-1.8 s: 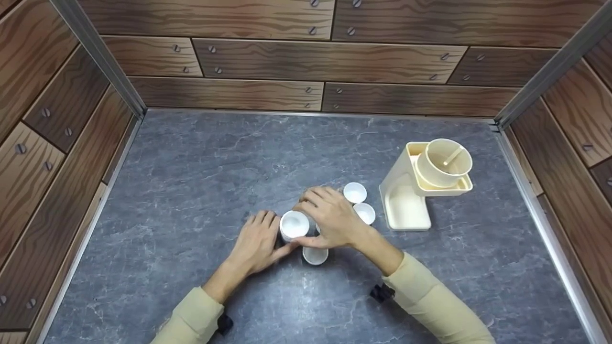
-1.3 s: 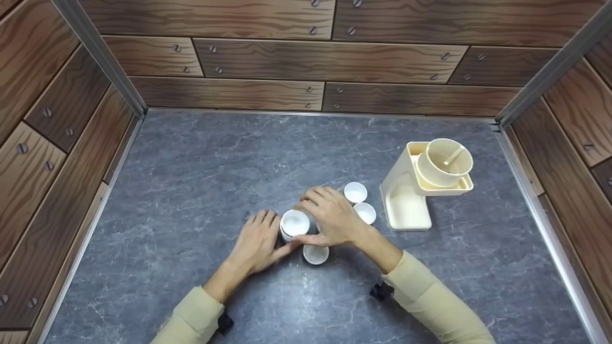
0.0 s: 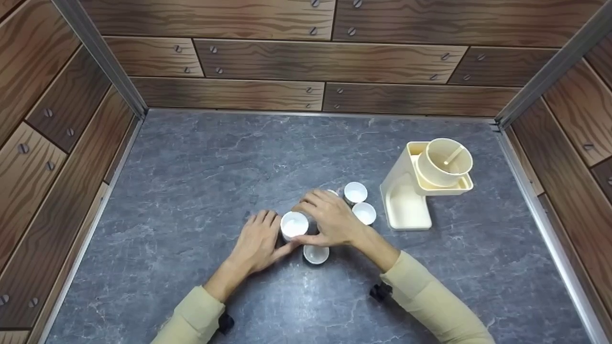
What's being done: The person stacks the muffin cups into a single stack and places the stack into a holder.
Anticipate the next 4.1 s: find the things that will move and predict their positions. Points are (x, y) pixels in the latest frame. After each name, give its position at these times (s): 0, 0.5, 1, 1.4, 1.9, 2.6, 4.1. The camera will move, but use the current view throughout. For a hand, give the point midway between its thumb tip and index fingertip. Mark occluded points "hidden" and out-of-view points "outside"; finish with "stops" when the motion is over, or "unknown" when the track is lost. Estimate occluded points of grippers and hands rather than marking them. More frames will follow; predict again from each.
right hand: (302, 228) (309, 229) (323, 233) (327, 241) (326, 248) (324, 252) (326, 254)

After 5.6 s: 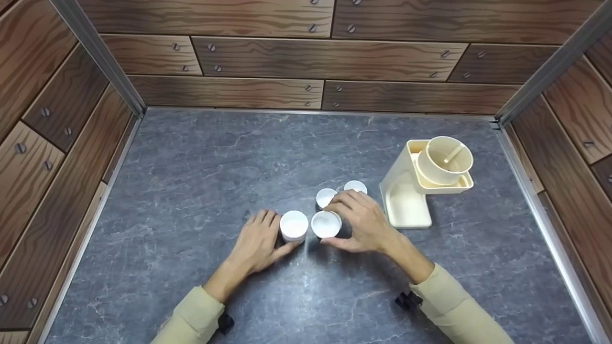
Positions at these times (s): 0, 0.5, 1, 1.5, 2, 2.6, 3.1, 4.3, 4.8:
white muffin cup: (326, 225) (321, 218) (313, 216) (304, 217) (299, 220) (297, 223) stops
right hand: (332, 228) (328, 223) (320, 221) (312, 221) (308, 224) (305, 227) (303, 228) (302, 229) (311, 229)

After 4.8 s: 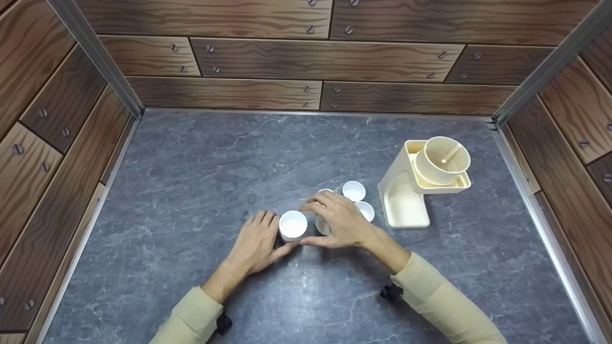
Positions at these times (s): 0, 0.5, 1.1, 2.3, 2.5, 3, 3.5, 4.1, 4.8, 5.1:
right hand: (309, 229) (322, 229) (330, 228) stops

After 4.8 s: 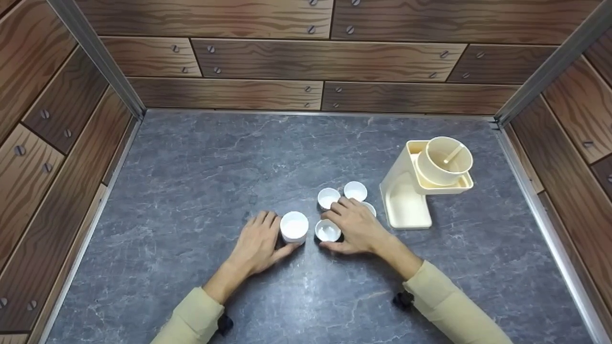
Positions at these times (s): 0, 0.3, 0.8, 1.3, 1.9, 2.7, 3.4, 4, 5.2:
white muffin cup: (328, 230) (328, 227) (329, 222) (328, 219) (319, 216) (305, 218) (301, 221) (298, 222) (294, 225)
right hand: (331, 234) (331, 231) (331, 226) (330, 222) (322, 220) (308, 223) (304, 225) (302, 227) (301, 229)

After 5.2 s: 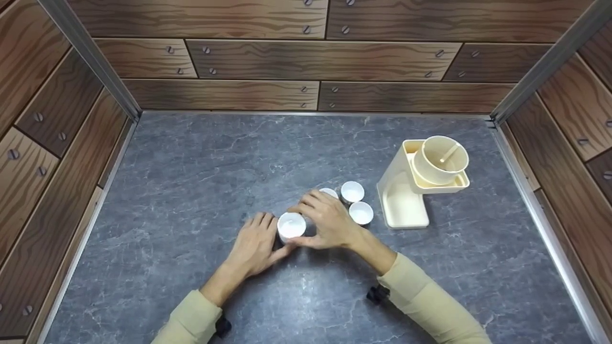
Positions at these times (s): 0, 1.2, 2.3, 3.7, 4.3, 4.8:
right hand: (298, 230) (304, 228) (326, 211) (333, 203) stops

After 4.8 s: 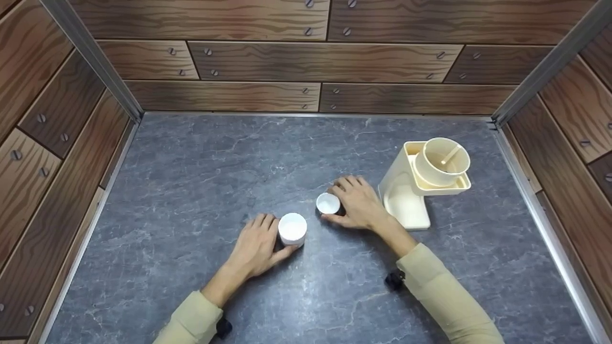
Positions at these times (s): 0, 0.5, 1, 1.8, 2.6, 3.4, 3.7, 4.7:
white muffin cup: (328, 204) (327, 204) (326, 206) (324, 209) (322, 211) (318, 213) (313, 213) (302, 219)
right hand: (334, 208) (333, 209) (332, 212) (330, 215) (327, 216) (324, 217) (320, 218) (308, 223)

